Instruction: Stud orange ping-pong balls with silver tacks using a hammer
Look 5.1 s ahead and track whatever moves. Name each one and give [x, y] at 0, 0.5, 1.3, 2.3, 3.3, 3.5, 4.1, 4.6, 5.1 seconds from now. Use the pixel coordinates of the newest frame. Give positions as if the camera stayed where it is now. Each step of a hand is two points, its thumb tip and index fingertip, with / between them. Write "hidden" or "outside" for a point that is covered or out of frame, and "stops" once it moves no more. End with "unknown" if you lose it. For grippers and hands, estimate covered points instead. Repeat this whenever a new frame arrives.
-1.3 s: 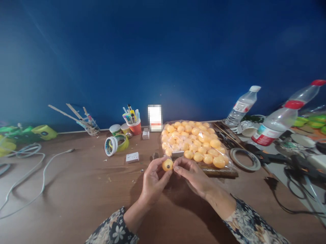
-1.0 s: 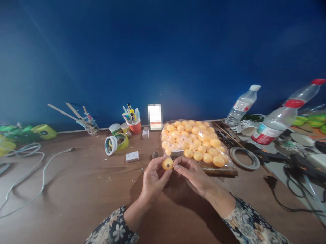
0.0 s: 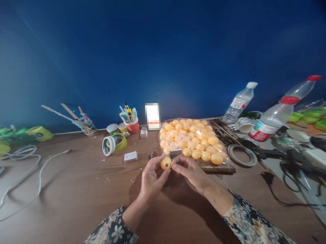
orange ping-pong ball with dark mark: [166, 163] [166, 163] [166, 163] [166, 163] [166, 163] [166, 163] [163, 162] [162, 162] [155, 158]
left hand: [169, 169]/[165, 158] [169, 169]/[164, 158] [169, 170]/[165, 159] [169, 170]/[165, 158] [169, 170]/[165, 158] [168, 170]/[165, 158] [166, 167]/[161, 157] [162, 164]/[160, 158] [154, 159]/[152, 153]
right hand: [172, 166]/[173, 168] [172, 166]/[172, 168] [172, 167]/[174, 170] [171, 167]/[174, 170] [172, 167]/[173, 170] [172, 168]/[174, 171] [173, 166]/[175, 168] [170, 171]/[173, 171] [165, 182]/[170, 182]

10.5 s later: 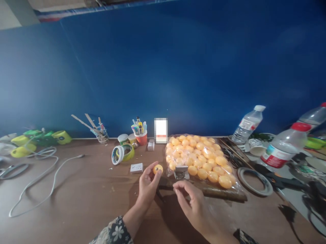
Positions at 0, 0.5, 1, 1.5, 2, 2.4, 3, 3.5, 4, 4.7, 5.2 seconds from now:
left hand: [161, 170]/[157, 163] [161, 170]/[158, 163] [161, 170]/[158, 164] [161, 170]/[158, 164] [162, 170]/[159, 163] [163, 171]/[160, 163] [162, 171]/[159, 163] [164, 173]/[160, 163] [165, 176]/[163, 166] stops
right hand: [178, 191]/[174, 190] [173, 202]/[169, 204] [172, 203]/[169, 205] [172, 203]/[169, 204] [173, 200]/[169, 201] [173, 198]/[170, 198] [173, 200]/[169, 202] [173, 198]/[170, 198] [173, 200]/[171, 202] stops

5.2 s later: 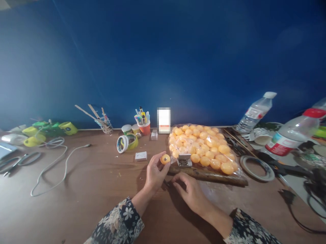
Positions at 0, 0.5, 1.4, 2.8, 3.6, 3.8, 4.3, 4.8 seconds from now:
orange ping-pong ball with dark mark: [166, 159] [165, 160] [163, 158] [170, 164] stops
left hand: [169, 163]/[165, 154] [168, 162]/[165, 154] [163, 161]/[161, 152] [171, 168]/[172, 159] stops

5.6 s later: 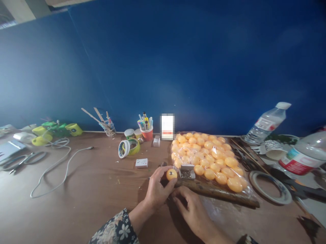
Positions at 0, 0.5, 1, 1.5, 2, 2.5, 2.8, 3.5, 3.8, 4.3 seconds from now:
orange ping-pong ball with dark mark: [172, 175] [171, 175] [172, 175] [172, 175] [171, 174] [172, 174] [171, 175] [172, 174] [171, 172] [165, 167]
left hand: [173, 179]/[174, 169] [173, 179]/[174, 170] [173, 179]/[174, 169] [173, 178]/[174, 169] [172, 178]/[173, 169] [172, 179]/[174, 169] [173, 178]/[174, 170] [172, 178]/[174, 169] [171, 177]/[171, 166] [163, 167]/[165, 162]

